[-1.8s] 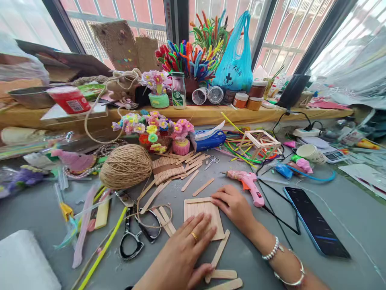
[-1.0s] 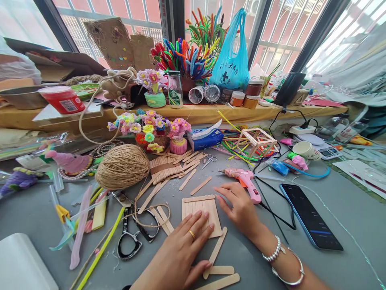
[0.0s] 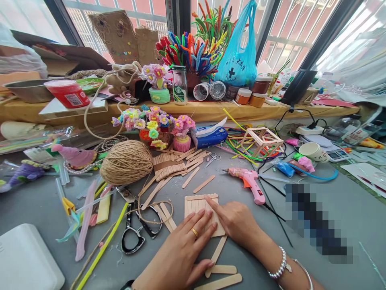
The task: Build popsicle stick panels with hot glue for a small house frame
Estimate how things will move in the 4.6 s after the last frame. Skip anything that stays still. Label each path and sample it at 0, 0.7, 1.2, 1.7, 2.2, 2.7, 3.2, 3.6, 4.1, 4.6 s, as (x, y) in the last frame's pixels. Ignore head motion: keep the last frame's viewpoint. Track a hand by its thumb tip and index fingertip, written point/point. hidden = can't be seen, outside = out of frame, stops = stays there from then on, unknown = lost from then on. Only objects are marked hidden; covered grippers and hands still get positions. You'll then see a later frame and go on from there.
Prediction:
right hand: (220, 214)/(207, 198) (226, 198)/(221, 186) (228, 206)/(217, 195) (226, 210)/(213, 195) stops

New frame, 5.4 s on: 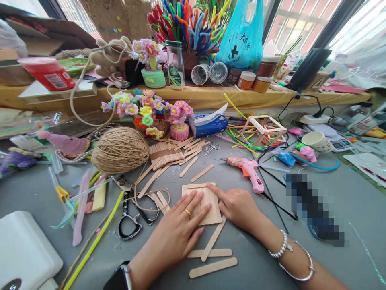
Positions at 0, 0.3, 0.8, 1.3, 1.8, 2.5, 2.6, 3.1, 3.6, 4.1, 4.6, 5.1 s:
right hand: (223, 200)/(208, 184) (225, 196)/(214, 179) (225, 198)/(212, 181) (224, 198)/(210, 182) (224, 199)/(210, 183) (225, 197)/(214, 179) (224, 197)/(215, 180) (224, 198)/(213, 182) stops

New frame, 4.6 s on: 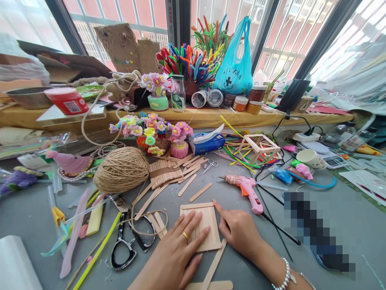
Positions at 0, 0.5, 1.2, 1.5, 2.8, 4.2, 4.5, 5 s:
left hand: (196, 253)/(212, 230) (196, 252)/(212, 231) (197, 253)/(212, 230) (197, 253)/(213, 230) (198, 249)/(204, 216) stops

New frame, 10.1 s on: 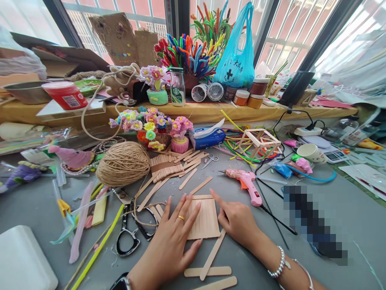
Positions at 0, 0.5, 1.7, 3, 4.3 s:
square wooden popsicle stick panel: (200, 217) (200, 217) (197, 212) (202, 197) (200, 237)
left hand: (198, 238)/(203, 205) (197, 235)/(200, 203) (194, 227)/(187, 192) (190, 217)/(187, 210) (183, 205)/(194, 219)
right hand: (223, 210)/(210, 192) (223, 209)/(213, 190) (222, 207)/(213, 193) (220, 201)/(218, 213) (230, 219)/(221, 213)

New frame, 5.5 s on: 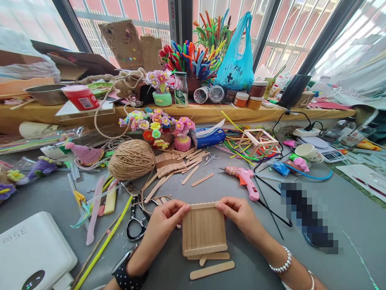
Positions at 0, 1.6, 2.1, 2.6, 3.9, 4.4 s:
square wooden popsicle stick panel: (204, 229) (203, 235) (202, 234) (205, 198) (182, 194) (182, 195)
left hand: (191, 207)/(190, 213) (189, 209)/(187, 217) (188, 207)/(184, 216) (189, 205)/(197, 209) (174, 194)/(174, 185) (174, 195)/(174, 185)

